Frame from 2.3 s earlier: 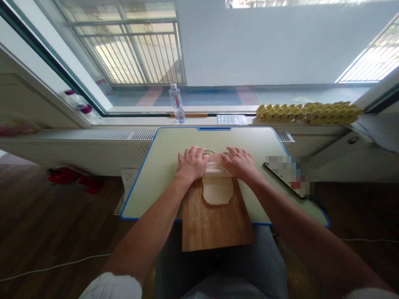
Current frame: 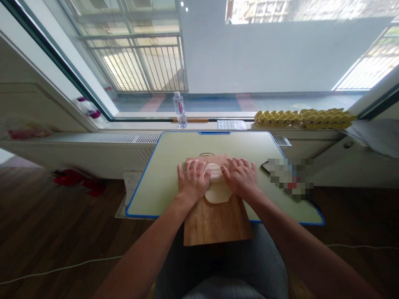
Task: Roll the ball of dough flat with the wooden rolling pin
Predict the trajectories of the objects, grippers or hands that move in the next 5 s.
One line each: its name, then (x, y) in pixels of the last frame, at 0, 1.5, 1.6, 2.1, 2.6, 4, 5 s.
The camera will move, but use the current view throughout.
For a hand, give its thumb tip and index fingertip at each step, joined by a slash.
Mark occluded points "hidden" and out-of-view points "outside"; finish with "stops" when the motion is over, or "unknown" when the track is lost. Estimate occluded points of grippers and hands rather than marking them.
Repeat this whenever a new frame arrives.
wooden rolling pin: (216, 176) (210, 163) (210, 163) (213, 171) (215, 187) (213, 179) (215, 192)
left hand: (209, 169)/(206, 163) (199, 147)/(197, 149) (199, 148)/(197, 149) (205, 164)/(203, 158) (205, 193)/(203, 177) (206, 171)/(205, 162) (208, 187)/(205, 174)
right hand: (223, 167)/(228, 159) (214, 142)/(219, 143) (214, 142)/(220, 143) (221, 161)/(226, 153) (225, 190)/(230, 177) (220, 168)/(229, 157) (224, 186)/(229, 173)

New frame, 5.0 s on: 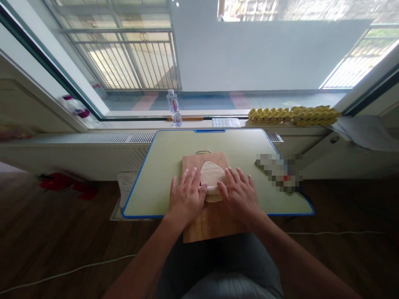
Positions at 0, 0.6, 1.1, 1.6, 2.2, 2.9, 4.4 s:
left hand: (205, 185)/(202, 172) (205, 183)/(202, 171) (204, 173)/(197, 161) (204, 183)/(202, 170) (206, 188)/(205, 175) (207, 185)/(205, 172) (210, 185)/(207, 172)
right hand: (220, 182)/(225, 170) (219, 175)/(224, 162) (219, 174)/(222, 158) (222, 180)/(225, 165) (224, 185)/(227, 171) (224, 182)/(226, 169) (223, 180)/(225, 168)

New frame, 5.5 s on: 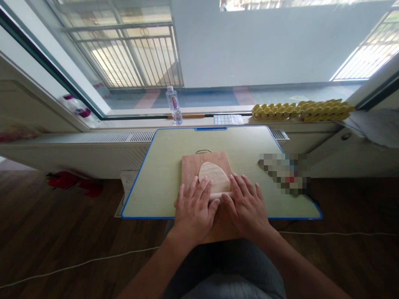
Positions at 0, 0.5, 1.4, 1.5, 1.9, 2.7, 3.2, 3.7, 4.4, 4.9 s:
wooden rolling pin: (216, 196) (216, 192) (217, 199) (217, 199) (215, 181) (201, 188) (201, 189) (197, 184) (195, 185) (194, 190)
left hand: (217, 199)/(213, 182) (216, 194)/(211, 177) (218, 205)/(211, 184) (219, 205)/(211, 185) (213, 181)/(207, 167) (193, 186)/(192, 176) (194, 188)/(193, 175) (191, 179)/(189, 168) (187, 183)/(185, 172) (190, 197)/(187, 181)
right hand: (226, 193)/(229, 176) (224, 186)/(226, 171) (230, 196)/(231, 177) (230, 197)/(232, 177) (221, 173)/(225, 161) (203, 168)/(205, 156) (204, 173)/(207, 160) (199, 165)/(202, 152) (191, 162)/(195, 150) (191, 166)/(195, 153)

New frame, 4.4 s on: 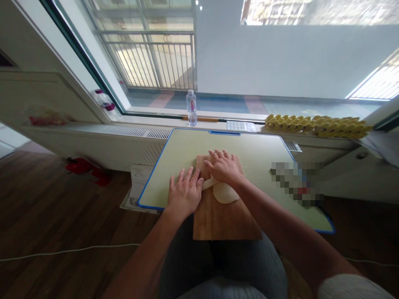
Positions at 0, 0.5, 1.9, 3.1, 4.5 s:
wooden rolling pin: (208, 184) (207, 188) (228, 181) (229, 186) (233, 191)
left hand: (202, 181)/(200, 171) (204, 194)/(202, 179) (223, 166)/(220, 155) (223, 175)/(222, 163) (233, 178)/(227, 172)
right hand: (206, 162)/(210, 151) (206, 165)/(210, 154) (239, 174)/(244, 162) (238, 178)/(243, 168) (246, 198)/(245, 190)

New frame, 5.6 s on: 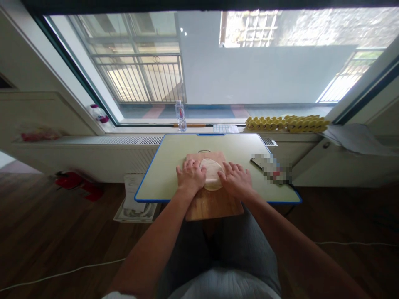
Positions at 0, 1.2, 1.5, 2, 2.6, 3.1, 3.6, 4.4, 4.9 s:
left hand: (204, 165)/(200, 165) (204, 161)/(200, 159) (205, 162)/(201, 158) (206, 164)/(202, 157) (207, 172)/(204, 163) (208, 180)/(206, 171) (208, 178)/(205, 169) (207, 176)/(204, 166) (203, 166)/(201, 163)
right hand: (220, 170)/(224, 161) (216, 165)/(222, 157) (217, 165)/(222, 157) (217, 166)/(222, 157) (219, 174)/(223, 164) (222, 184)/(226, 172) (221, 180)/(224, 170) (219, 174)/(223, 164) (216, 168)/(221, 160)

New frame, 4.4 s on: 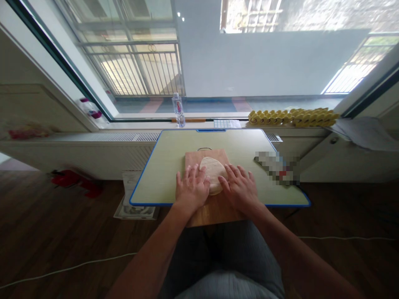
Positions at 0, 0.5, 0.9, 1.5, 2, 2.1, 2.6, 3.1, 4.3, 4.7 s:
wooden rolling pin: (214, 188) (212, 182) (213, 184) (214, 176) (214, 186) (214, 183) (214, 174) (212, 175) (210, 168) (208, 162)
left hand: (207, 178)/(204, 167) (203, 168)/(201, 163) (204, 179)/(200, 171) (206, 173)/(202, 163) (207, 194)/(203, 176) (206, 191)/(202, 173) (206, 179)/(203, 165) (206, 181)/(202, 167) (205, 161)/(202, 155) (204, 150)/(200, 146)
right hand: (220, 176)/(225, 165) (217, 170)/(223, 160) (220, 184)/(227, 169) (215, 181)/(224, 165) (218, 200)/(227, 178) (218, 195)/(226, 175) (214, 182)/(224, 165) (216, 182)/(224, 166) (213, 158)/(220, 150) (210, 148)/(217, 142)

